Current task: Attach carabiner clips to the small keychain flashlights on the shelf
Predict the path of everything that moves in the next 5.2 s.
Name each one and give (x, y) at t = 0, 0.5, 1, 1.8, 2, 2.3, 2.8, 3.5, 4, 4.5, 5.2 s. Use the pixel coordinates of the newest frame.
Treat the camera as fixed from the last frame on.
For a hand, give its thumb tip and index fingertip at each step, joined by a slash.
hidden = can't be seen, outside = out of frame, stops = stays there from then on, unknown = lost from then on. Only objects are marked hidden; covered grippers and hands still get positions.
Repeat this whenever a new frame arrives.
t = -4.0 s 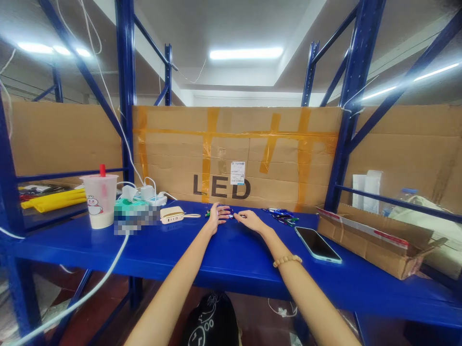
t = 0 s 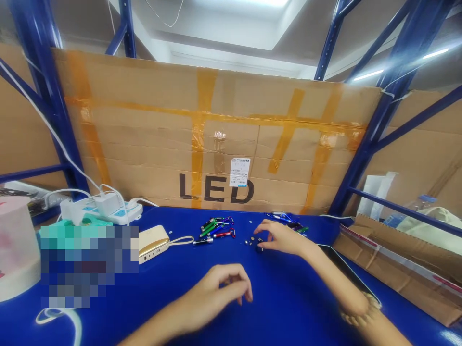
black keychain flashlight: (204, 240) (204, 240) (204, 240) (204, 240) (204, 240) (204, 240) (211, 238) (212, 241) (222, 255) (214, 247) (228, 261)
silver button battery: hidden hidden hidden hidden hidden hidden (244, 242) (244, 242) (240, 244) (234, 245) (231, 253)
left hand: (250, 285)/(250, 304) (222, 252)/(227, 255) (203, 237)/(210, 236) (210, 255)/(214, 252) (203, 251)/(206, 249) (193, 241)/(196, 238) (212, 238)/(214, 239) (214, 245)/(216, 248) (224, 264)/(225, 263) (222, 252)/(218, 256) (230, 271)/(234, 268)
right hand: (259, 246)/(254, 236) (256, 243)/(252, 241) (262, 244)/(250, 240) (264, 233)/(260, 234) (258, 241)/(255, 237) (258, 247)/(252, 247) (256, 241)/(251, 239) (256, 245)/(252, 242) (243, 244)/(241, 245) (234, 247)/(234, 245) (233, 255)/(227, 257)

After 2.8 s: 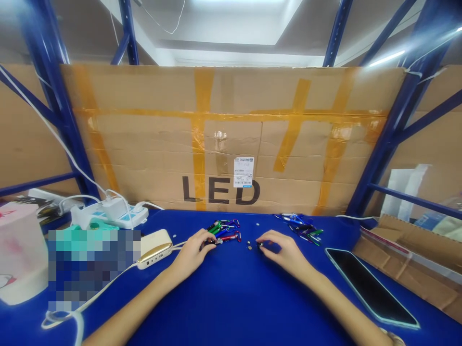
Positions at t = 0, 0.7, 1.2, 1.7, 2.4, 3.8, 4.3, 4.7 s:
black keychain flashlight: (212, 242) (213, 246) (223, 262) (215, 253) (229, 268) (219, 266) stops
silver button battery: (250, 247) (250, 247) (245, 248) (239, 250) (232, 261) hidden hidden hidden
silver button battery: hidden hidden hidden hidden (246, 238) (250, 242) (246, 241) (228, 262)
left hand: (214, 243)/(217, 243) (217, 250)/(218, 253) (227, 270)/(228, 270) (224, 257)/(220, 262) (233, 279)/(238, 276) (232, 266)/(220, 272) (231, 272)/(225, 274) (231, 276)/(230, 276)
right hand: (261, 246)/(256, 244) (263, 249)/(258, 247) (249, 249)/(247, 250) (238, 251)/(238, 250) (234, 262)/(229, 264) (254, 246)/(249, 243) (248, 246)/(245, 246) (236, 269)/(230, 269)

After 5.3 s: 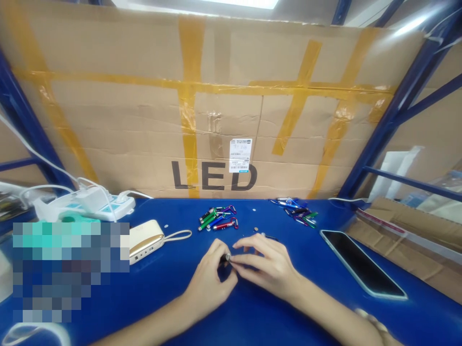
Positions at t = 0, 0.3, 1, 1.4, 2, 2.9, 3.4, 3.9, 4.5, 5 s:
black keychain flashlight: (224, 263) (219, 257) (218, 257) (219, 257) (222, 265) (217, 257) (218, 244) (214, 244) (210, 245) (214, 248)
black carabiner clip with end cap: (269, 237) (269, 237) (269, 237) (269, 237) (269, 237) (256, 228) (259, 225) (246, 239) (243, 255) (238, 247)
silver button battery: (256, 229) (256, 229) (256, 229) (250, 230) (226, 258) hidden hidden hidden hidden hidden
left hand: (230, 269)/(230, 268) (230, 259)/(224, 263) (226, 259)/(223, 261) (227, 259)/(222, 262) (231, 269)/(230, 270) (226, 260)/(221, 261) (223, 242)/(225, 253) (222, 248)/(232, 246) (238, 252)/(243, 250) (230, 246)/(234, 240)
right hand: (235, 263)/(231, 260) (249, 241)/(241, 238) (256, 232)/(252, 228) (250, 230)/(247, 232) (234, 267)/(226, 264) (257, 223)/(254, 220) (258, 215)/(249, 209) (243, 238)/(237, 232) (243, 256)/(236, 256) (242, 251)/(231, 237)

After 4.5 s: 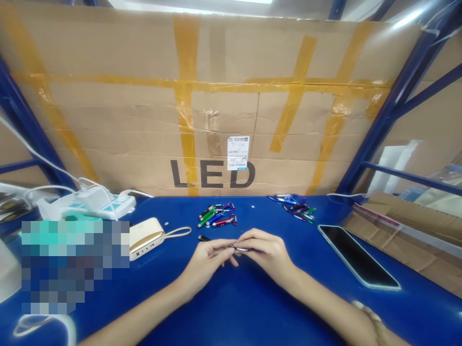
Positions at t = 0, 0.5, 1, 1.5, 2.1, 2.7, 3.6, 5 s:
black keychain flashlight: (208, 240) (212, 243) (215, 247) (213, 247) (208, 241) (210, 245) hidden (206, 241)
black carabiner clip with end cap: (240, 249) (235, 242) (236, 248) (232, 247) (236, 245) (230, 248) (229, 250) (231, 247)
left hand: (235, 246)/(241, 245) (228, 241)/(232, 235) (232, 249)/(232, 241) (231, 248)/(228, 239) (237, 252)/(238, 241) (229, 238)/(232, 237) (229, 242)/(232, 256) (233, 248)/(236, 251)
right hand: (240, 250)/(233, 250) (239, 246)/(228, 232) (234, 245)/(233, 245) (233, 247)/(233, 246) (238, 247)/(240, 244) (237, 254)/(226, 243) (235, 254)/(223, 247) (234, 253)/(231, 250)

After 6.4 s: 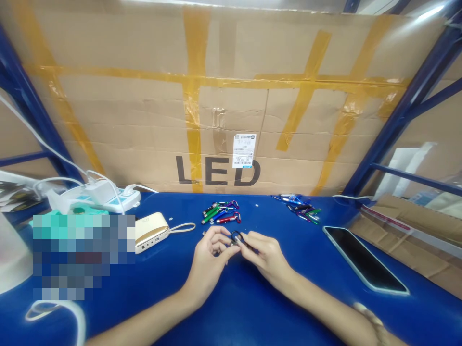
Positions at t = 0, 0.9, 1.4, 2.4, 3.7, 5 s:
left hand: (238, 244)/(230, 236) (240, 245)/(239, 242) (238, 246)/(236, 247) (235, 255)/(230, 256) (242, 250)/(236, 254) (241, 242)/(240, 238)
right hand: (240, 244)/(237, 251) (241, 246)/(238, 247) (236, 241)/(237, 255) (236, 250)/(233, 246) (241, 245)/(235, 236) (249, 240)/(240, 232)

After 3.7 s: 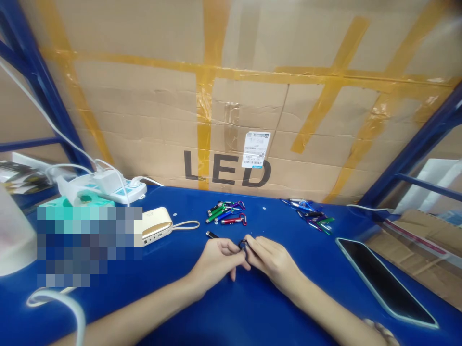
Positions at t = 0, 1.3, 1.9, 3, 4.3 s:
black carabiner clip with end cap: (243, 246) (250, 241) (249, 244) (245, 250) (250, 235)
left hand: (248, 256)/(241, 259) (248, 248)/(246, 243) (250, 252)/(249, 242) (250, 256)/(251, 272) (244, 242)/(243, 244)
right hand: (248, 250)/(242, 240) (257, 246)/(248, 237) (255, 248)/(247, 241) (249, 254)/(241, 256) (264, 225)/(255, 215)

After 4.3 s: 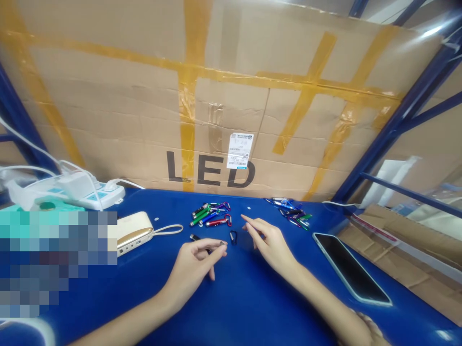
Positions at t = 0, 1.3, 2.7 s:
black keychain flashlight: (200, 241) (203, 242) (205, 230)
left hand: (227, 244)/(227, 246) (227, 243)/(228, 246) (214, 233)/(213, 231)
right hand: (247, 225)/(239, 216) (249, 231)/(265, 268) (220, 246)/(216, 242)

